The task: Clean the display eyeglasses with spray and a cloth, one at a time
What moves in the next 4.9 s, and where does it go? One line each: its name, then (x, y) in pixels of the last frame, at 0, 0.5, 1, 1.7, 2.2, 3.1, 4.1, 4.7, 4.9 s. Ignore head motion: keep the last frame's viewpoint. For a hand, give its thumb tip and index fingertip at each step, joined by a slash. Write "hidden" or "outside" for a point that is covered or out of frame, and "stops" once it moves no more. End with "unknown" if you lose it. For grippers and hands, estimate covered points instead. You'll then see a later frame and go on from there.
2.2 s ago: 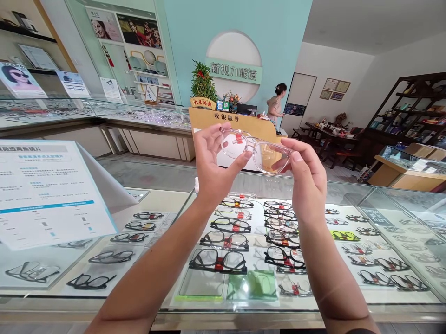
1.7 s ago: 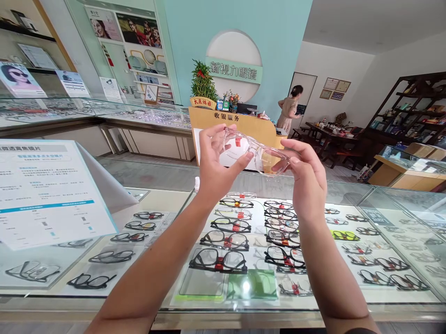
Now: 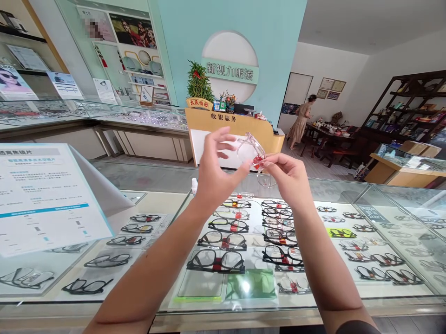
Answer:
clear-framed eyeglasses: (256, 161) (256, 151) (263, 165) (281, 188) (280, 200) stops
black-framed eyeglasses: (216, 263) (216, 263) (216, 263) (216, 263) (216, 263) (224, 254) (244, 196) stops
left hand: (251, 162)/(238, 139) (259, 160)/(256, 159) (266, 165)/(263, 171) (281, 190)/(277, 191) (284, 197)/(280, 196) (219, 264)/(220, 263) (244, 198)/(241, 199) (247, 203)/(242, 203) (244, 200)/(241, 201)
right hand: (263, 162)/(260, 166) (257, 167)/(249, 161) (305, 172)/(298, 168) (312, 195)/(308, 193) (310, 197)/(307, 196) (314, 199)/(312, 199) (249, 204)/(249, 203) (249, 206)/(251, 210) (251, 204)/(252, 209)

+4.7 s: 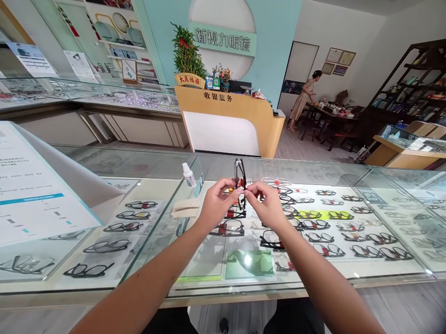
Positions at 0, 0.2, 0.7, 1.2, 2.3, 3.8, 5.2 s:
black-framed eyeglasses: (240, 185) (238, 184) (240, 181) (245, 185) (243, 186) (258, 179) (240, 192)
small white spray bottle: (189, 176) (189, 176) (189, 176) (189, 176) (189, 176) hidden (223, 190)
right hand: (244, 192)/(247, 197) (246, 190)/(248, 195) (273, 174)/(278, 160) (247, 194)/(243, 180) (239, 201)/(238, 186) (253, 187)/(247, 184) (241, 196)/(229, 203)

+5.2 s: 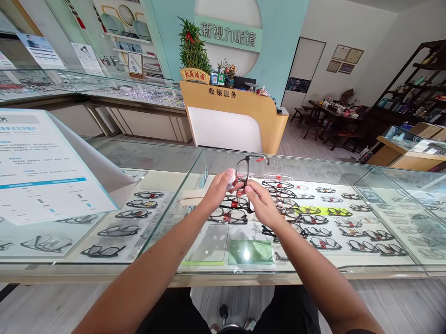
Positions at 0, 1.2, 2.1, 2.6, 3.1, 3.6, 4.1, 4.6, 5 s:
black-framed eyeglasses: (244, 184) (259, 173) (260, 173) (260, 173) (259, 173) (251, 178) (247, 179) (244, 183) (241, 185)
small white spray bottle: (231, 179) hidden (197, 168) stops
beige cleaning cloth: (192, 197) (192, 197) (193, 195) (194, 195) (216, 166) (231, 174) (224, 176) stops
right hand: (246, 186)/(235, 192) (263, 173)/(250, 177) (263, 172)/(251, 177) (264, 171)/(251, 177) (262, 173)/(249, 180) (254, 179)/(242, 186) (250, 182)/(239, 191) (247, 185)/(236, 194) (244, 187)/(234, 196)

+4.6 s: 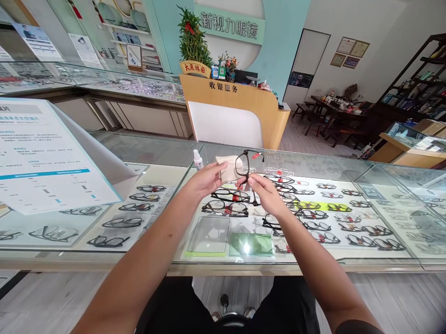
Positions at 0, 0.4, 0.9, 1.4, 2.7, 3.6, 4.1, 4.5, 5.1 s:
black-framed eyeglasses: (245, 176) (242, 178) (242, 178) (243, 178) (243, 178) (244, 177) (244, 176) (245, 177) (239, 184)
beige cleaning cloth: (227, 169) (226, 168) (227, 168) (230, 167) (241, 168) (241, 169) (240, 170) (241, 169) (234, 172)
left hand: (230, 165)/(231, 163) (231, 158)/(227, 164) (230, 157)/(225, 163) (225, 157)/(228, 159) (245, 171)/(240, 164) (244, 170)/(246, 168) (244, 170)/(243, 166) (245, 174)/(245, 170) (237, 162)/(233, 178)
right hand: (247, 177)/(237, 187) (245, 180)/(235, 189) (244, 181)/(235, 190) (246, 179)/(237, 190) (246, 179)/(237, 191) (247, 179)/(237, 191) (247, 179)/(236, 191) (247, 179)/(236, 190) (238, 187)/(229, 198)

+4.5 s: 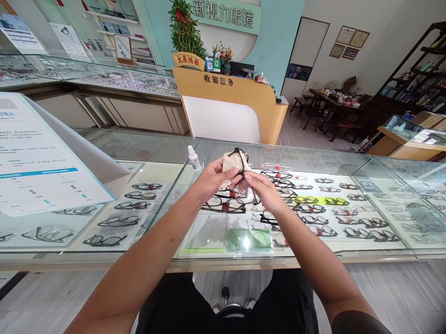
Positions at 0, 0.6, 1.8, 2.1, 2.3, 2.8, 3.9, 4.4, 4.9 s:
black-framed eyeglasses: (240, 173) (235, 181) (242, 174) (237, 180) (237, 178) (237, 178) (240, 174) (241, 174) (254, 165)
beige cleaning cloth: (233, 165) (228, 169) (235, 166) (231, 170) (231, 168) (229, 169) (231, 162) (232, 164) (242, 181)
left hand: (241, 170)/(241, 166) (232, 158)/(229, 175) (240, 170)/(241, 167) (237, 162)/(233, 172) (232, 157)/(233, 173) (237, 162)/(231, 172) (239, 169)/(241, 158) (225, 151)/(232, 162) (246, 169)/(250, 177)
right hand: (243, 175)/(232, 187) (234, 183)/(225, 195) (243, 175)/(233, 186) (234, 183)/(226, 195) (238, 180)/(230, 194) (237, 182)/(227, 194) (242, 177)/(233, 191) (243, 175)/(232, 189) (257, 166)/(242, 170)

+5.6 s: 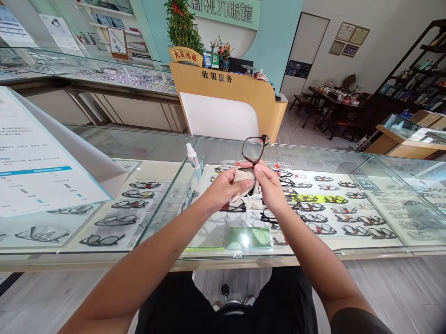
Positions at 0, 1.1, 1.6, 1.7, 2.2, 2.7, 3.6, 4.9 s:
black-framed eyeglasses: (252, 164) (254, 164) (251, 167) (251, 166) (252, 165) (254, 165) (252, 166) (270, 158)
beige cleaning cloth: (242, 184) (245, 180) (239, 181) (240, 180) (240, 181) (242, 182) (240, 181) (181, 191)
left hand: (255, 181)/(252, 175) (252, 181)/(253, 177) (246, 167)/(250, 173) (245, 166)/(250, 171) (252, 176)/(252, 171) (253, 185)/(250, 180) (252, 177)/(249, 171) (202, 181)/(187, 179)
right hand: (255, 165)/(240, 170) (258, 164)/(244, 167) (250, 170)/(245, 190) (252, 169)/(249, 189) (253, 169)/(246, 184) (255, 166)/(245, 175) (252, 172)/(248, 194) (278, 158)/(265, 165)

